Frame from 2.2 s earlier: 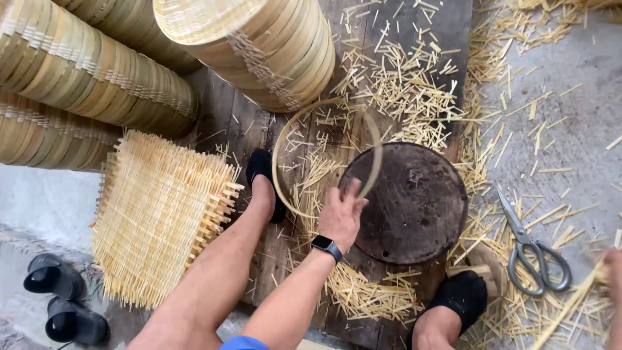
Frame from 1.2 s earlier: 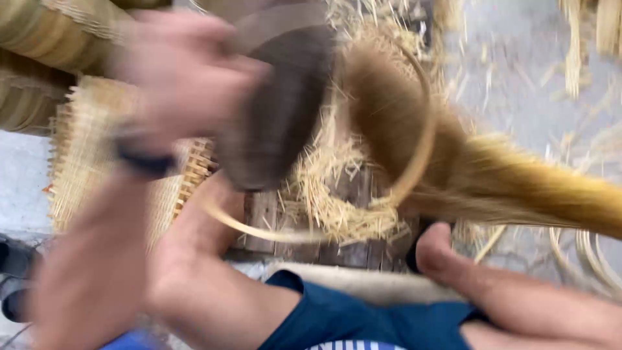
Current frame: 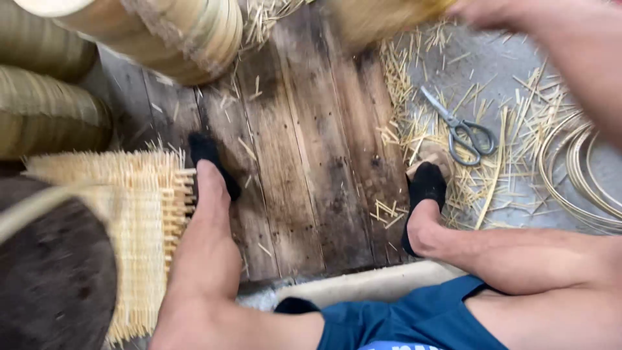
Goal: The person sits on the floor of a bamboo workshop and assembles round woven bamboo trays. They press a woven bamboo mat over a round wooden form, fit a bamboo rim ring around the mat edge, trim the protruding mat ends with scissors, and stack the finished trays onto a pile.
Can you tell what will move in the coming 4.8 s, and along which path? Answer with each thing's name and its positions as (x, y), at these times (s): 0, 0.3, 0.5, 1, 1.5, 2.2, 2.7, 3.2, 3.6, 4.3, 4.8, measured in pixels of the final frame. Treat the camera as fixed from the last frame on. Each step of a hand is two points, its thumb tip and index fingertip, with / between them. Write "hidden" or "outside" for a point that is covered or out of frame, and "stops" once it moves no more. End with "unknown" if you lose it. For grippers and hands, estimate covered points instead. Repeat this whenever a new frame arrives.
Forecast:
thin bamboo rim ring: (198, 189) (182, 190) (322, 129) (374, 187) (395, 163) outside stops
dark round wooden form: (160, 170) (147, 174) (307, 132) (349, 166) (344, 134) stops
straw hand broom with gold handle: (398, 15) (582, 18) outside stops
large metal scissors: (455, 124) (455, 124) (455, 124) (455, 124) (455, 124) (465, 125) (470, 138) (483, 141) (481, 132) (430, 74) (423, 75)
round woven bamboo tray: outside outside outside outside outside outside outside outside outside (370, 138) (366, 140)
right hand: (425, 60)/(432, 47) (499, 168)/(485, 146) (458, 124)/(440, 120) (408, 115)/(372, 131) (446, 148)/(441, 141) (469, 154)/(490, 140) (475, 168)/(468, 156) (469, 172)/(473, 172) (464, 159)/(469, 155) (438, 95)/(459, 69) (434, 90)/(455, 76)

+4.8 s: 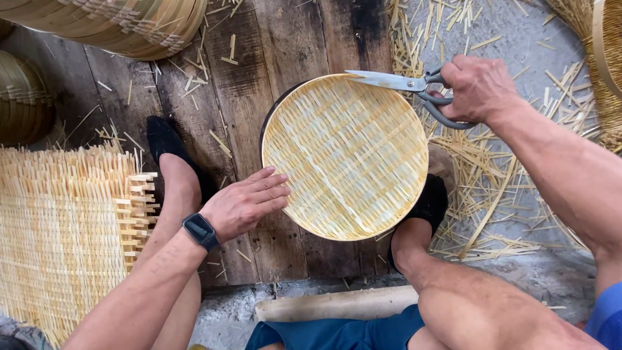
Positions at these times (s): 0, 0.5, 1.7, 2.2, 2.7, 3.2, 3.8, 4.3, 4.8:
large metal scissors: (416, 86) (480, 68) (494, 116) stops
round woven bamboo tray: (345, 157) (330, 141) outside outside outside hidden hidden hidden hidden
square woven bamboo mat: (66, 238) (66, 238) (66, 238) (66, 238) (66, 238) (54, 249) outside (305, 134) (317, 99)
left hand: (258, 208)/(285, 199) (252, 205)/(271, 188) outside outside outside (142, 262)/(124, 249) outside (337, 226)/(332, 193) (252, 128)/(247, 127)
right hand: (428, 97)/(454, 83) (472, 105)/(494, 103) (449, 169)/(449, 164) (448, 171)/(449, 166) (438, 162)/(440, 157) (383, 139)/(385, 151) (412, 172)/(404, 174) (440, 101)/(400, 112) (387, 106)/(394, 99)

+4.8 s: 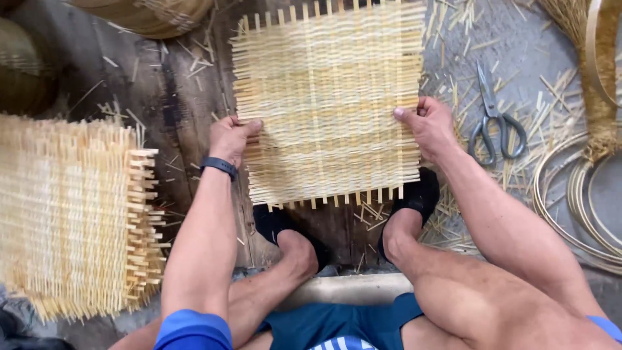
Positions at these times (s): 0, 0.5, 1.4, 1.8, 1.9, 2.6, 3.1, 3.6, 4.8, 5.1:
thin bamboo rim ring: (610, 51) (610, 51) (384, 107) (363, 189) (359, 188) (324, 120) (335, 131) (335, 134) (338, 135) (333, 132)
square woven bamboo mat: (328, 102) (333, 112) (327, 148) (327, 148) (327, 148) (327, 148) (327, 148) (327, 148) (326, 134) (319, 130)
left hand: (260, 126)/(254, 125) (336, 189)/(341, 130) (203, 111)/(244, 116) (242, 131)/(248, 162) (239, 129)/(240, 160) (229, 136)/(239, 126) (276, 143)/(270, 139) (273, 145)/(268, 145) (308, 71)/(301, 80) (310, 75)/(313, 73)
right hand: (395, 115)/(401, 108) (527, 80)/(562, 66) (602, 22)/(542, 63) (444, 111)/(422, 130) (447, 111)/(420, 119) (411, 101)/(416, 79) (399, 114)/(405, 104) (401, 115)/(409, 107) (307, 207)/(300, 177) (334, 136)/(325, 116)

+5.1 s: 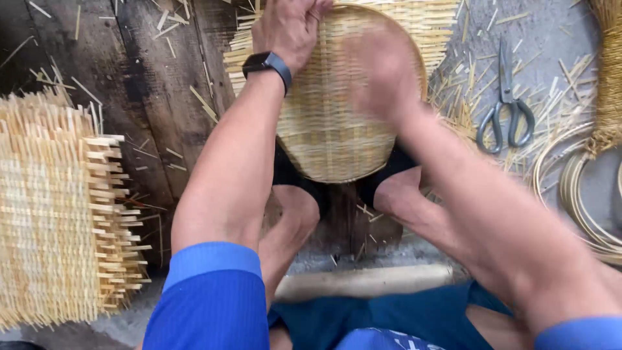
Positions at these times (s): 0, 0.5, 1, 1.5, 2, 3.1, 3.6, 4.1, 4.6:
thin bamboo rim ring: (345, 92) (350, 109) (339, 111) (340, 106) (349, 95) (375, 88) (362, 99) (372, 103) (361, 118)
dark round wooden form: hidden hidden hidden hidden hidden (376, 86) (362, 99) (372, 103) (362, 116)
large metal scissors: (505, 97) (505, 97) (505, 97) (505, 97) (505, 97) (505, 97) (490, 109) (505, 135) (444, 101)
square woven bamboo mat: (342, 89) (351, 101) (342, 105) (335, 97) (352, 109) (409, 94) (383, 108) (405, 108) (385, 121)
left hand: (326, 12)/(328, 10) (338, 7)/(322, 29) (321, 10)/(309, 23) (259, 40)/(267, 62) (263, 71)/(256, 71) (244, 83)/(263, 82) (398, 97)/(310, 81) (393, 141)/(355, 62) (382, 145)/(346, 70)
right hand: (348, 98)/(341, 71) (382, 10)/(383, 24) outside (267, 39)/(298, 36) (581, 103)/(583, 99) (496, 88)/(461, 73) (479, 142)/(505, 126) (483, 149)/(497, 154) (458, 121)/(469, 112)

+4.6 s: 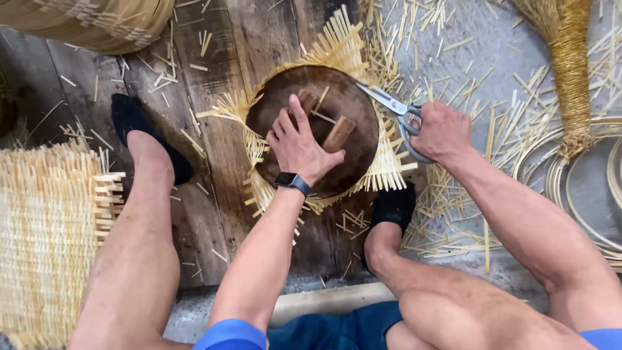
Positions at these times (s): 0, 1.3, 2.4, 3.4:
thin bamboo rim ring: (313, 132) (312, 140) (319, 147) (316, 147)
dark round wooden form: (313, 131) (311, 139) (319, 145) (316, 146)
large metal scissors: (401, 110) (399, 103) (383, 104) (406, 125)
square woven bamboo mat: (313, 132) (307, 142) (309, 147) (309, 140)
left hand: (339, 154)/(290, 95) (346, 157)/(330, 106) (357, 142)/(297, 113) (355, 164)/(326, 120)
right hand: (415, 127)/(425, 117) (414, 113)/(428, 112) (391, 116)/(414, 93) (413, 143)/(434, 127)

